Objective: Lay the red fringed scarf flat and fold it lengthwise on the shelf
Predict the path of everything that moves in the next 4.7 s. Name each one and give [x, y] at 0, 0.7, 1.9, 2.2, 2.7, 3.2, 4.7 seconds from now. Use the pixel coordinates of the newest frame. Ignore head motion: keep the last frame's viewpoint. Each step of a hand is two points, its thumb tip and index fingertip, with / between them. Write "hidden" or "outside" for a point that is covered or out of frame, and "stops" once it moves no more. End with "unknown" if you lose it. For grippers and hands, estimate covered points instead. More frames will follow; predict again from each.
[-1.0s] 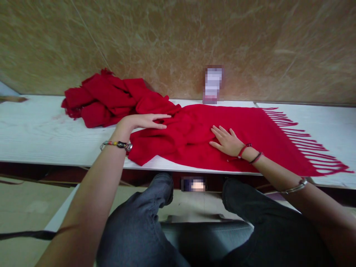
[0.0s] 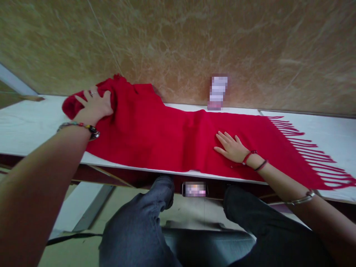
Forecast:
red fringed scarf: [178, 139] [183, 140] [189, 140] stops
left hand: [131, 108]/[113, 92] [169, 139]/[169, 128] [183, 124]/[180, 117] [189, 116]/[183, 108] unknown
right hand: [214, 147]/[213, 135] [238, 146]/[236, 134] [270, 130]/[272, 123] [223, 128]/[222, 118] [227, 124]/[228, 117] [254, 115]/[252, 109] [223, 135]/[222, 124]

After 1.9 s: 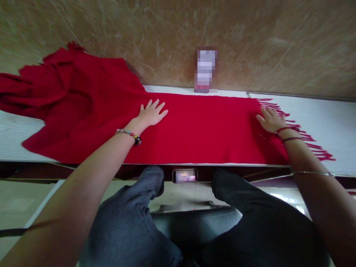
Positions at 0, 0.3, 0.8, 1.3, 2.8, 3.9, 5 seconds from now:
left hand: [167, 110]/[164, 103] [172, 101]/[165, 92] unknown
right hand: [257, 114]/[259, 106] [210, 113]/[210, 102] [215, 109]/[216, 102] [242, 99]/[240, 92] [210, 121]/[209, 109] [218, 132]/[218, 119] [262, 124]/[256, 118]

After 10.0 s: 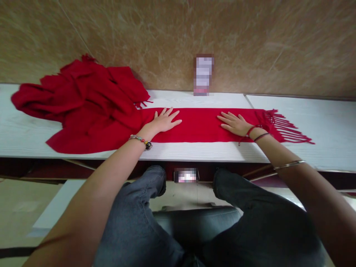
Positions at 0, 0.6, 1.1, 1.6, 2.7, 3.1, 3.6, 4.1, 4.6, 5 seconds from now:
left hand: [181, 121]/[178, 111] [188, 130]/[188, 120] [184, 130]/[189, 123] [185, 130]/[189, 123] [184, 134]/[191, 130] [179, 130]/[190, 127] [179, 131]/[191, 125] [175, 126]/[180, 126] [176, 128]/[178, 126] [163, 124]/[168, 124]
right hand: [221, 125]/[215, 117] [260, 122]/[256, 117] [258, 126]/[252, 120] [261, 127]/[254, 123] [254, 134]/[242, 132] [248, 131]/[243, 131] [246, 129]/[241, 130] [258, 127]/[253, 128] [246, 130]/[242, 129] [260, 126]/[254, 125]

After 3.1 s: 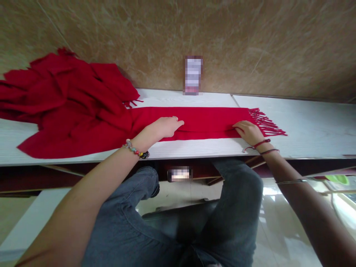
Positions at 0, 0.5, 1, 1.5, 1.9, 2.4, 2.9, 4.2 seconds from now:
left hand: [172, 129]/[182, 125] [172, 130]/[183, 124] [168, 125]/[173, 125] [168, 127]/[171, 125] [155, 123]/[160, 123] [151, 132]/[155, 136] [148, 137]/[153, 139] [162, 141]/[170, 143]
right hand: [235, 128]/[231, 128] [234, 126]/[230, 127] [244, 124]/[240, 125] [233, 127]/[230, 127] [245, 123]/[240, 122] [249, 130]/[245, 133] [249, 132]/[243, 133] [237, 135]/[232, 138]

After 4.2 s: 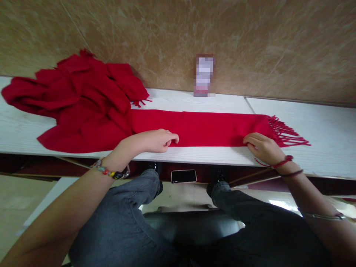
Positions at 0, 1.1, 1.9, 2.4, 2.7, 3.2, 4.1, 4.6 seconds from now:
left hand: [166, 143]/[175, 145] [189, 137]/[191, 126] [198, 144]/[200, 130] [188, 136]/[203, 135] [191, 136]/[199, 134] [188, 134]/[192, 137] stops
right hand: [249, 142]/[243, 144] [284, 139]/[274, 131] [268, 143]/[257, 140] [271, 141]/[262, 141] [270, 141]/[266, 141] [273, 140]/[270, 141] [275, 140]/[272, 142] [274, 138]/[275, 143]

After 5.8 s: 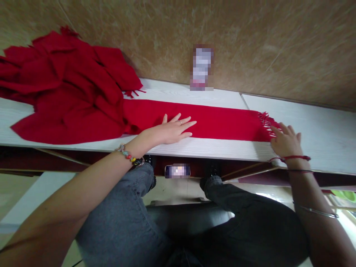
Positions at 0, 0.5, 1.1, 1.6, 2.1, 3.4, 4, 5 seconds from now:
left hand: [190, 135]/[196, 124] [185, 135]/[191, 126] [174, 127]/[182, 126] [173, 126]/[181, 123] [179, 129]/[186, 130] [184, 128]/[186, 127] [188, 136]/[195, 135] [190, 131]/[193, 118]
right hand: [270, 135]/[266, 127] [242, 135]/[237, 126] [206, 139]/[199, 129] [210, 131]/[206, 128] [211, 132]/[206, 133] [207, 128]/[203, 132] [208, 135]/[202, 136] [199, 127]/[198, 118]

